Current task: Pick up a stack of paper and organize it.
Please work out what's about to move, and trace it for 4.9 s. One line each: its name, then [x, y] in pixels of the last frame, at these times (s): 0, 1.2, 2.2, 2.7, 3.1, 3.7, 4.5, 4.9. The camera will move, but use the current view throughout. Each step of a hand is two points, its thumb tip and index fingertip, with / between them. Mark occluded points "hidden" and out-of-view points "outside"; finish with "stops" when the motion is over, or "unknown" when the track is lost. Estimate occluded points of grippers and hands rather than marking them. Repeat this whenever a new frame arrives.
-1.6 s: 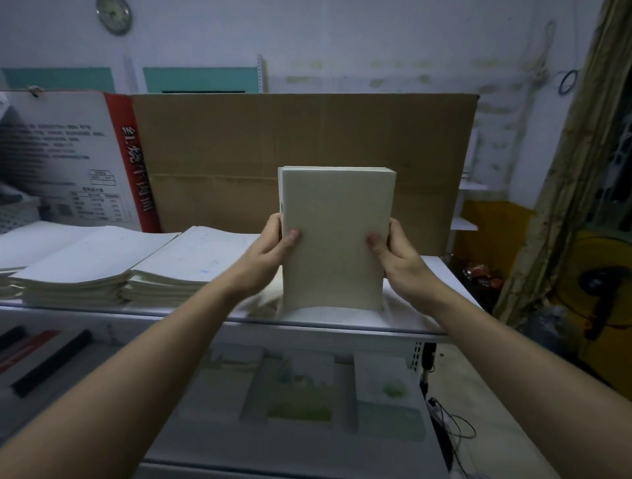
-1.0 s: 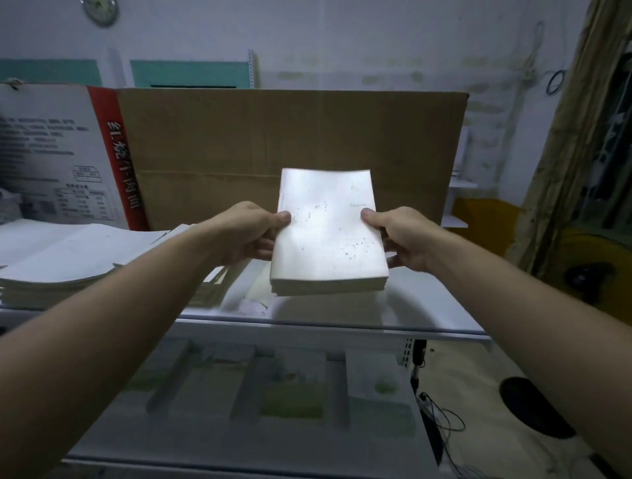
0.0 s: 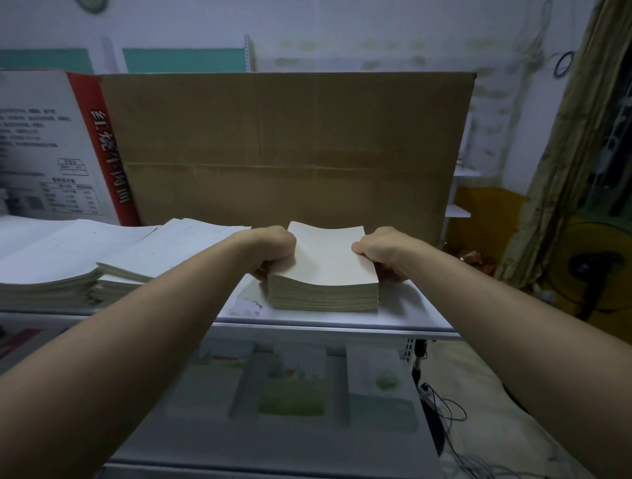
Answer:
stack of white paper booklets: [323, 267] [280, 269] stops
stack of white paper booklets: [163, 255] [163, 255] [163, 261] [167, 256] [185, 259] [175, 227] [157, 226] [173, 225]
left hand: [278, 250]/[287, 264] [125, 211]/[142, 217] [124, 247]/[134, 260] [123, 246]/[140, 251] [121, 245]/[124, 263] [168, 196]/[173, 211] [90, 203]/[143, 208] [123, 200]/[156, 205]
right hand: [363, 252]/[362, 259] [204, 224]/[226, 229] [177, 235]/[214, 235] [186, 242]/[197, 245] [205, 253]/[216, 251] [194, 230]/[227, 191] [219, 193]/[213, 196] [229, 196]/[221, 200]

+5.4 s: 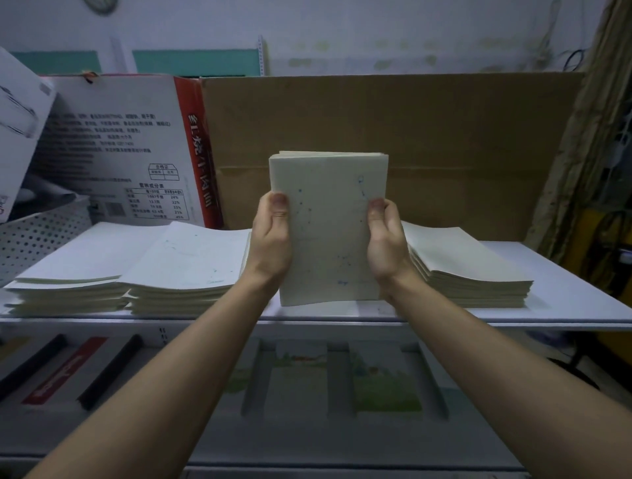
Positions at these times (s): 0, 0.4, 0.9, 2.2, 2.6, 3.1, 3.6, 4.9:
stack of white paper booklets: [329, 227] [329, 228] [328, 238] [334, 262] [325, 265] stops
stack of white paper booklets: [188, 267] [188, 267] [188, 267] [188, 267] [188, 267] [188, 267] [199, 266] [180, 200]
left hand: [280, 189]/[295, 190] [280, 196]/[290, 194] [289, 196]/[287, 221] [299, 234]/[302, 251] [233, 222]/[227, 239] [150, 231]/[153, 245] [148, 244]/[161, 250] [153, 176]/[190, 196]
right hand: [379, 195]/[362, 199] [377, 198]/[361, 203] [367, 204]/[363, 223] [369, 230]/[366, 246] [320, 216]/[327, 232] [236, 232]/[239, 240] [224, 251]/[250, 254] [221, 211]/[228, 200]

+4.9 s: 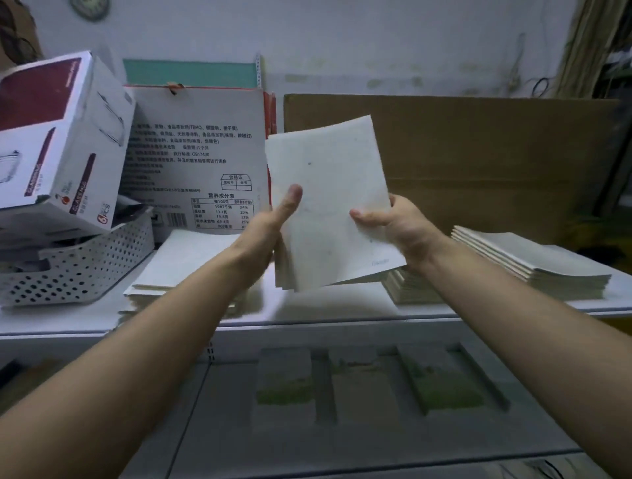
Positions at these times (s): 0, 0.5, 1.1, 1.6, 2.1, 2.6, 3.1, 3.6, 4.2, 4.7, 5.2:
stack of white paper booklets: [333, 207] [326, 231] [331, 236] [330, 232] [329, 236] [324, 217] [318, 262] [326, 266] [320, 266] stops
left hand: [300, 185]/[303, 205] [305, 218]/[292, 209] [282, 203]/[290, 209] [279, 197]/[292, 201] [280, 215]/[285, 213] [279, 192]/[292, 203] [274, 244]/[277, 253] [288, 244]/[287, 253] [297, 242]/[289, 247] [175, 233]/[170, 230] [186, 261]/[153, 275]
right hand: [352, 218]/[351, 208] [343, 234]/[351, 210] [357, 200]/[355, 199] [353, 195]/[348, 199] [362, 217]/[356, 218] [353, 191]/[355, 210] [362, 246]/[358, 255] [366, 251]/[369, 265] [352, 241]/[355, 248] [242, 234]/[242, 242] [220, 252]/[234, 246]

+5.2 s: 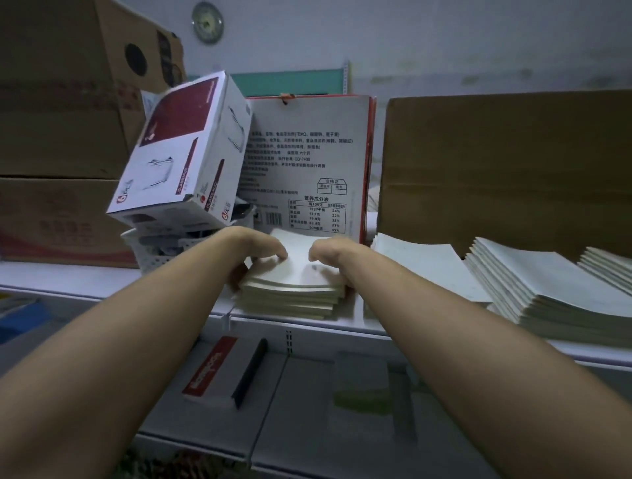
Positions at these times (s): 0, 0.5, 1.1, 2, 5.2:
stack of white paper booklets: [294, 272] [285, 242] [269, 234] [269, 232] [285, 266]
left hand: [286, 259]/[256, 269] [273, 243]/[269, 240] [242, 209]/[254, 208] [239, 214]/[257, 206] [255, 254]/[255, 268]
right hand: [319, 254]/[329, 249] [300, 218]/[346, 230] [319, 214]/[327, 209] [319, 212]/[321, 209] [328, 261]/[325, 262]

